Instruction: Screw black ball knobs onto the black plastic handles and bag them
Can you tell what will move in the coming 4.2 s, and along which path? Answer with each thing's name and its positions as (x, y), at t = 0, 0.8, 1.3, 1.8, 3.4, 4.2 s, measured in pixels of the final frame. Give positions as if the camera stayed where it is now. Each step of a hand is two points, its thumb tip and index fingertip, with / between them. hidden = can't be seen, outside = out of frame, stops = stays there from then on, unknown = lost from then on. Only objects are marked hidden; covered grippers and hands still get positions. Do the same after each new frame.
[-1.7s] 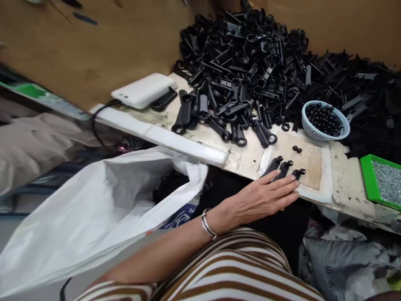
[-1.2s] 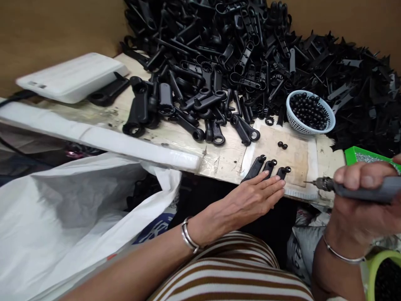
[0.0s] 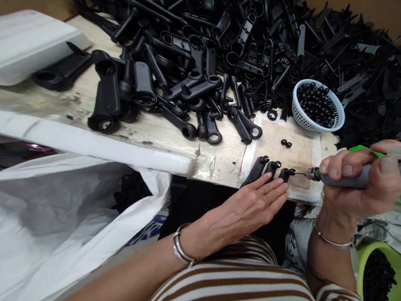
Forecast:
grey electric screwdriver: (357, 176) (354, 177) (360, 169) (374, 177) hidden (360, 158)
left hand: (274, 204)/(288, 195) (272, 205)/(288, 196) (272, 206)/(288, 196) (276, 202)/(288, 194) (277, 202)/(290, 193) (279, 211)/(287, 198)
right hand: (378, 154)/(376, 149) (376, 158)/(358, 175) (343, 149)/(344, 165) (335, 169)/(335, 155) unknown

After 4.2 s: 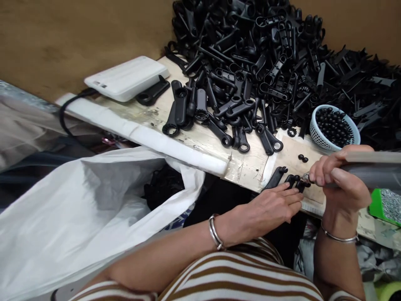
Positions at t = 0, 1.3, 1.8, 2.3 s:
grey electric screwdriver: (367, 175) (349, 160) (342, 159) (360, 149)
left hand: (293, 220)/(301, 209) (293, 211)/(305, 205) (293, 211)/(305, 205) (295, 220)/(302, 210)
right hand: (336, 172)/(348, 157) (317, 152)/(328, 156) (300, 154)/(310, 159) (301, 158)/(312, 146)

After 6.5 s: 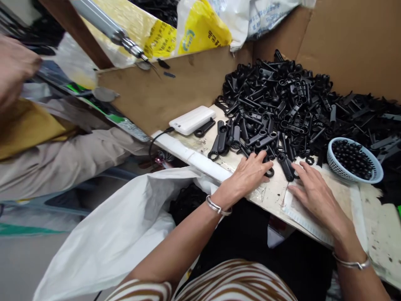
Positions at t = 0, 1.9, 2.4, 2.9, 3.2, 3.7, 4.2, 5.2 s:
black plastic handle: hidden hidden hidden (345, 219) (354, 231) (347, 236) (353, 225) (353, 228)
black plastic handle: hidden hidden hidden (304, 185) (304, 185) (304, 185) (335, 216) (338, 224)
black plastic handle: hidden hidden hidden (287, 203) (287, 203) (284, 196) (297, 214) (314, 216)

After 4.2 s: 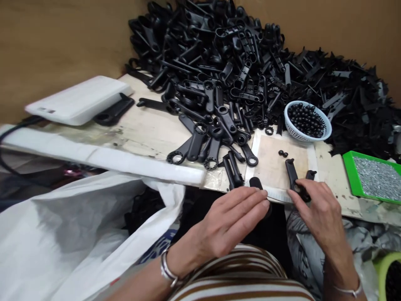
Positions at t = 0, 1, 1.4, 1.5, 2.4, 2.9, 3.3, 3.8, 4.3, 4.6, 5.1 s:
black plastic handle: (309, 181) (310, 184) (310, 184) (310, 184) (311, 185) (309, 181) (314, 190) stops
black plastic handle: (294, 178) (298, 185) (299, 186) (300, 186) (303, 183) (300, 180) (305, 184) stops
black plastic handle: (258, 187) (280, 183) (286, 185) (286, 185) (290, 182) (288, 180) (294, 185) (299, 186) (294, 194) (297, 186) (297, 186)
black plastic handle: (248, 153) (248, 153) (248, 153) (248, 153) (248, 153) (248, 153) (248, 153) (248, 153) (248, 153) (248, 154) (275, 179)
left hand: (254, 214)/(267, 205) (272, 182)/(263, 187) (282, 186)/(270, 194) (283, 186)/(272, 195) (296, 205)/(305, 197) (297, 204)/(304, 194) (303, 212)/(308, 201) (307, 210)/(311, 200) (250, 195)/(250, 184) (240, 191)/(241, 181) (235, 184)/(241, 179)
right hand: (291, 192)/(295, 183) (295, 201)/(296, 192) (300, 205)/(298, 194) (302, 206)/(299, 195) (314, 205)/(304, 195) (312, 202)/(304, 190) (317, 214)/(310, 199) (319, 214)/(315, 200) (300, 205)/(297, 191) (252, 169)/(250, 159) (276, 197)/(277, 188)

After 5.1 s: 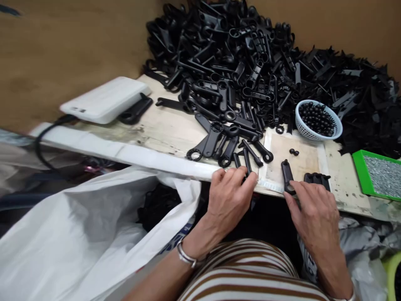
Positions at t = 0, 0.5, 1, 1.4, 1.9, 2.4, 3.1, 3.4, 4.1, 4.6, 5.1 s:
black plastic handle: (288, 176) (288, 177) (296, 180) (299, 181) (297, 188) (297, 184) (297, 181) stops
black plastic handle: (247, 162) (251, 167) (272, 175) (286, 176) (289, 188) (285, 180) (284, 178) (284, 178) (286, 174) (285, 173) (287, 177)
black plastic handle: (237, 162) (237, 162) (237, 162) (237, 162) (237, 162) (237, 161) (270, 171) (273, 171) (276, 171) (274, 171) (278, 169)
left hand: (250, 180)/(255, 175) (253, 182)/(257, 180) (277, 197)/(276, 195) (278, 166)/(272, 176) (257, 192)/(258, 197) (244, 184)/(247, 180) (270, 193)/(276, 182) (267, 196)/(286, 185) (290, 198)/(295, 193) (298, 196)/(299, 198) (287, 194)/(291, 186)
right hand: (289, 193)/(290, 185) (291, 194)/(291, 192) (295, 197)/(296, 195) (310, 198)/(310, 182) (306, 182)/(292, 174) (289, 168)/(279, 167) (324, 188)/(316, 181) (352, 200)/(347, 192) (338, 194)/(333, 186) (314, 177)/(308, 173) (314, 181)/(308, 171)

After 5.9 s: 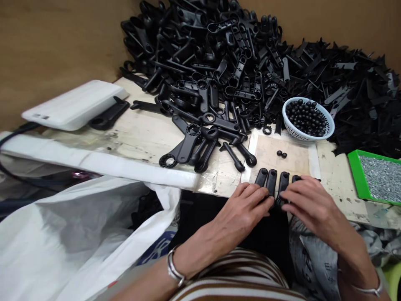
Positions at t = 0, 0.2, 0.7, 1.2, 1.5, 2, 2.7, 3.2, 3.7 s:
black plastic handle: (318, 198) (318, 198) (318, 198) (317, 191) (316, 190) (317, 191) (317, 191) (318, 190) (318, 199)
black plastic handle: (306, 197) (306, 197) (306, 197) (306, 197) (306, 197) (306, 197) (306, 197) (306, 197) (306, 184)
black ball knob: (284, 155) (284, 155) (314, 167) (326, 178) (321, 180) (321, 181) (322, 183) hidden hidden
black ball knob: (279, 153) (279, 153) (279, 153) (279, 153) (279, 153) (279, 153) (279, 153) (279, 153) (288, 154)
left hand: (269, 208)/(274, 201) (275, 211)/(275, 203) (290, 216)/(290, 209) (316, 226)/(330, 217) (320, 217)/(326, 215) (320, 220)/(322, 219) (319, 218)/(323, 217) (321, 219)/(321, 214) (310, 212)/(311, 200)
right hand: (289, 201)/(282, 194) (292, 164)/(290, 160) (314, 171)/(309, 162) (327, 181)/(323, 175) (320, 182)/(317, 177) (321, 183)/(316, 177) (324, 185)/(316, 180) (315, 173)/(309, 162) (290, 156)/(283, 154)

